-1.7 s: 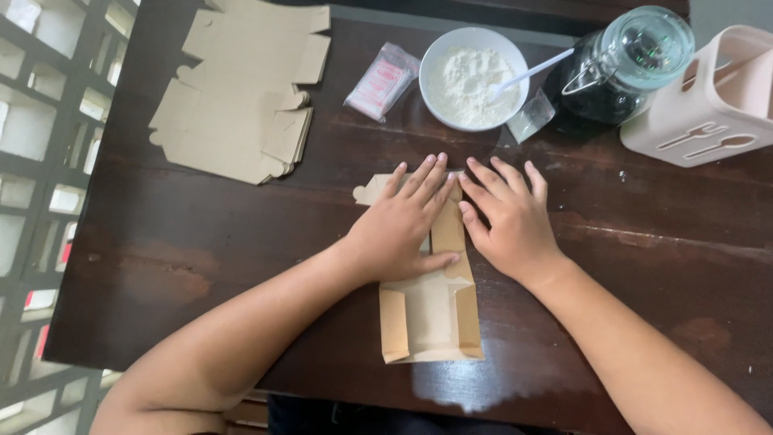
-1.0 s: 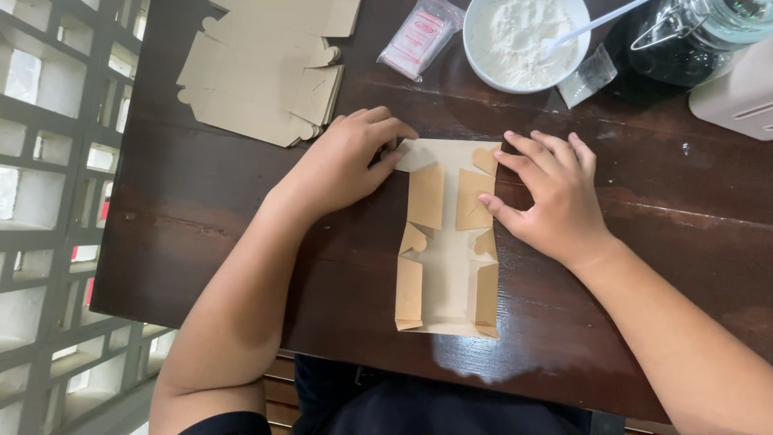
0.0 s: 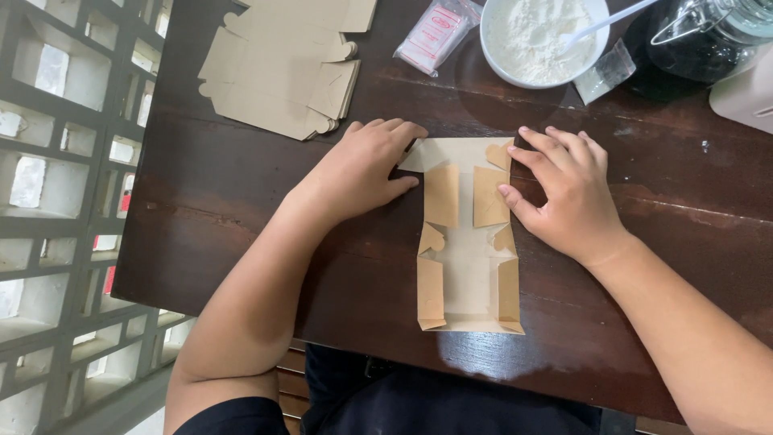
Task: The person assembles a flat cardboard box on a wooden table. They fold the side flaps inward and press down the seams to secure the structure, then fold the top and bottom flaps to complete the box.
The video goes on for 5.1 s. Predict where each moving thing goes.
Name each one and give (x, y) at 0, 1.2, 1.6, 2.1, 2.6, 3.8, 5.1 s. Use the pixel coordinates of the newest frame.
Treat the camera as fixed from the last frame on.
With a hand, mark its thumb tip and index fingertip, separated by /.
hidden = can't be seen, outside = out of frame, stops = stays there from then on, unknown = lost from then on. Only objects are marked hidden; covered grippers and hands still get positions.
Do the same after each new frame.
partly folded brown cardboard box: (467, 233) (476, 235) (472, 234) (471, 233) (475, 234) (547, 218) (536, 209)
left hand: (409, 181)/(419, 136) (408, 179)/(417, 161) (406, 174)/(410, 170) (429, 172)/(429, 135) (436, 172)/(432, 143) (466, 208)/(501, 171) (450, 217)/(477, 161)
right hand: (501, 187)/(512, 153) (505, 182)/(510, 152) (504, 183)/(511, 155) (506, 184)/(514, 165) (507, 182)/(515, 157) (483, 215)/(482, 202) (585, 267)/(640, 221)

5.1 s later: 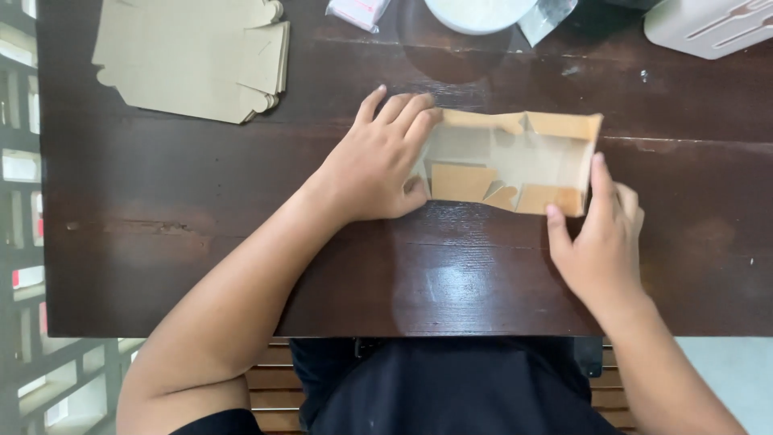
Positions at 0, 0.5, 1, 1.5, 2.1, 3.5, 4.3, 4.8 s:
partly folded brown cardboard box: (501, 161) (494, 176) (459, 185) (454, 184) (431, 175) (407, 153) stops
left hand: (417, 183)/(436, 119) (449, 246)/(472, 165) (461, 266)/(480, 158) (459, 265)/(507, 185) (469, 246)/(483, 157) (457, 210)/(451, 107) (448, 182)/(457, 103) (445, 179)/(442, 133)
right hand: (553, 210)/(599, 157) (581, 139)/(564, 108) (506, 117)/(479, 106) (498, 133)/(493, 123) (478, 148)/(462, 103) (473, 235)/(457, 137) (467, 225)/(456, 139) (467, 225)/(449, 151)

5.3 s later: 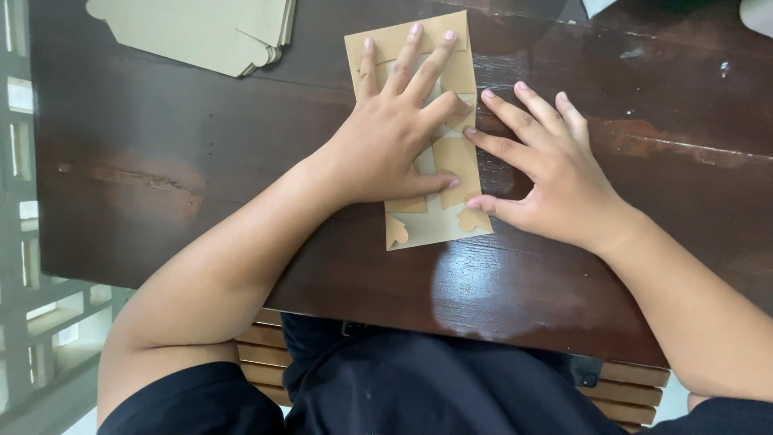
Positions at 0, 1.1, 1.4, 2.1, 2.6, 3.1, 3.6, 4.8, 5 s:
left hand: (454, 183)/(453, 115) (449, 200)/(457, 111) (450, 202)/(456, 110) (397, 248)/(469, 122) (401, 238)/(469, 120) stops
right hand: (469, 207)/(467, 138) (478, 236)/(467, 135) (467, 211)/(467, 137) (471, 211)/(469, 135) (471, 239)/(466, 131) (471, 234)/(470, 132) (472, 211)/(469, 138) (476, 241)/(468, 135) (472, 209)/(467, 138)

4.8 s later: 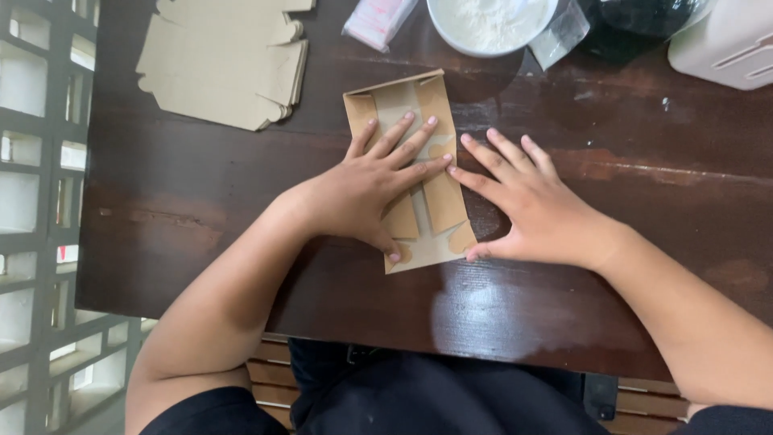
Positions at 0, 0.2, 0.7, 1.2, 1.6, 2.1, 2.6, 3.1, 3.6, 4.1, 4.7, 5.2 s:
left hand: (397, 263)/(451, 155) (396, 263)/(452, 155) (394, 264)/(451, 155) (395, 262)/(448, 154) (396, 264)/(448, 154) (390, 279)/(443, 157) stops
right hand: (466, 261)/(450, 168) (459, 231)/(450, 171) (468, 255)/(449, 169) (460, 241)/(447, 168) (457, 227)/(447, 170) (463, 250)/(445, 168) (461, 239)/(447, 168) (457, 228)/(448, 170) (468, 254)/(450, 171) (465, 241)/(451, 173) (456, 229)/(452, 174) (463, 254)/(451, 174)

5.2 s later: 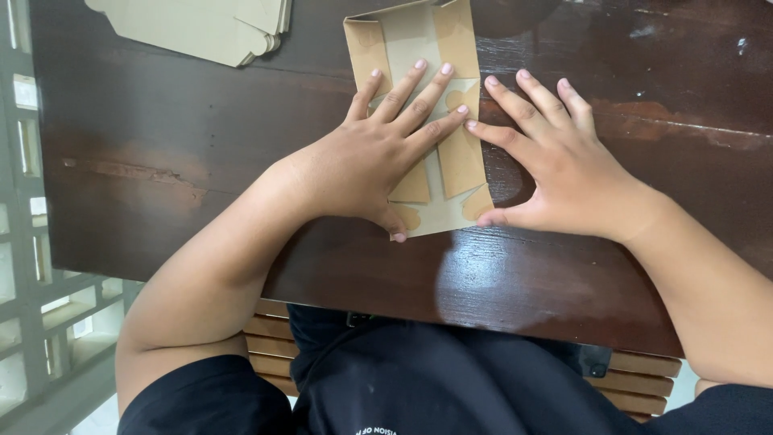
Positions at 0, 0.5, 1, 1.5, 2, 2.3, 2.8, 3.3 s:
partly folded brown cardboard box: (426, 116) (428, 116) (425, 117) (424, 117) (419, 114) (419, 115) (409, 123) (409, 135)
left hand: (398, 244)/(464, 109) (399, 243)/(463, 109) (410, 235)/(466, 108) (438, 208)/(472, 100) (431, 144)/(444, 119) (385, 182)/(417, 158) (455, 200)/(469, 164) (417, 187)/(448, 111)
right hand: (479, 223)/(472, 129) (481, 222)/(470, 127) (473, 203)/(472, 128) (473, 216)/(476, 117) (476, 178)/(493, 114) (507, 143)/(517, 100) (524, 133)/(536, 97) (486, 178)/(500, 138)

